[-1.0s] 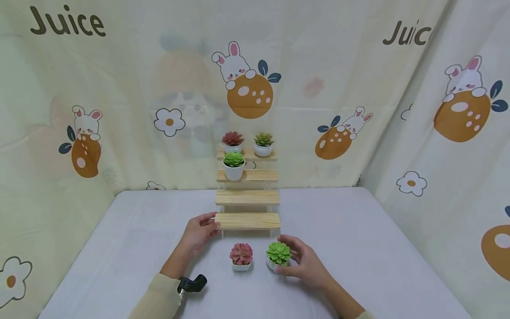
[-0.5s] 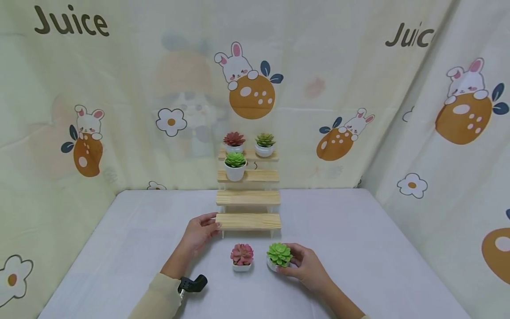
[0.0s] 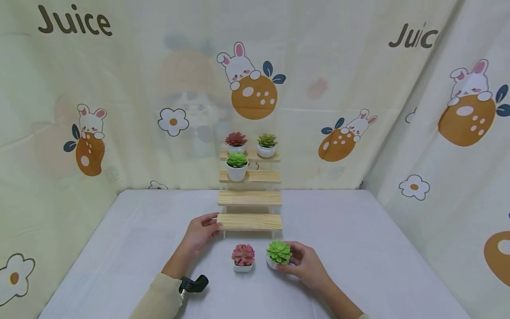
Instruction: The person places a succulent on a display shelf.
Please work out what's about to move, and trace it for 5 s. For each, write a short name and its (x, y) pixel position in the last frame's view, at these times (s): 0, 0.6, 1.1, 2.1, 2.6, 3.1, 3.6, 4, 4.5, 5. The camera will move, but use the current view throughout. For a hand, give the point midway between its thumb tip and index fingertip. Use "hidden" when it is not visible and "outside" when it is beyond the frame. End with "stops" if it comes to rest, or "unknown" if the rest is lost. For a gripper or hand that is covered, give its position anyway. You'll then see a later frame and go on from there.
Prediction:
bright green succulent in a round white pot: (279, 255) (278, 245) (274, 232) (271, 200) (271, 184) (268, 176) (267, 170) stops
right hand: (285, 252) (284, 243) (282, 230) (279, 200) (279, 183) (275, 176) (274, 171) stops

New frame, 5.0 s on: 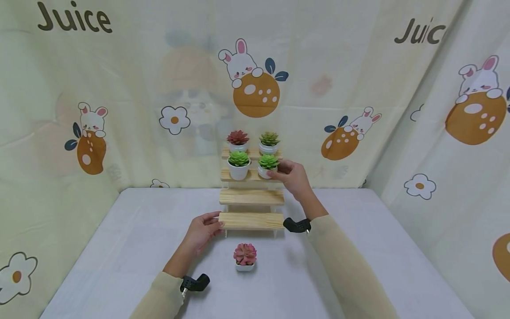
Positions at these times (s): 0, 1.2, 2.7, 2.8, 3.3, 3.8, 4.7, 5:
pink succulent in a square white pot: (245, 257) (245, 257) (245, 257) (245, 257) (244, 251) (246, 239) (241, 216) (242, 206)
right hand: (277, 168) (272, 216) (254, 255) (254, 255) (253, 249) (254, 237) (251, 214) (251, 204)

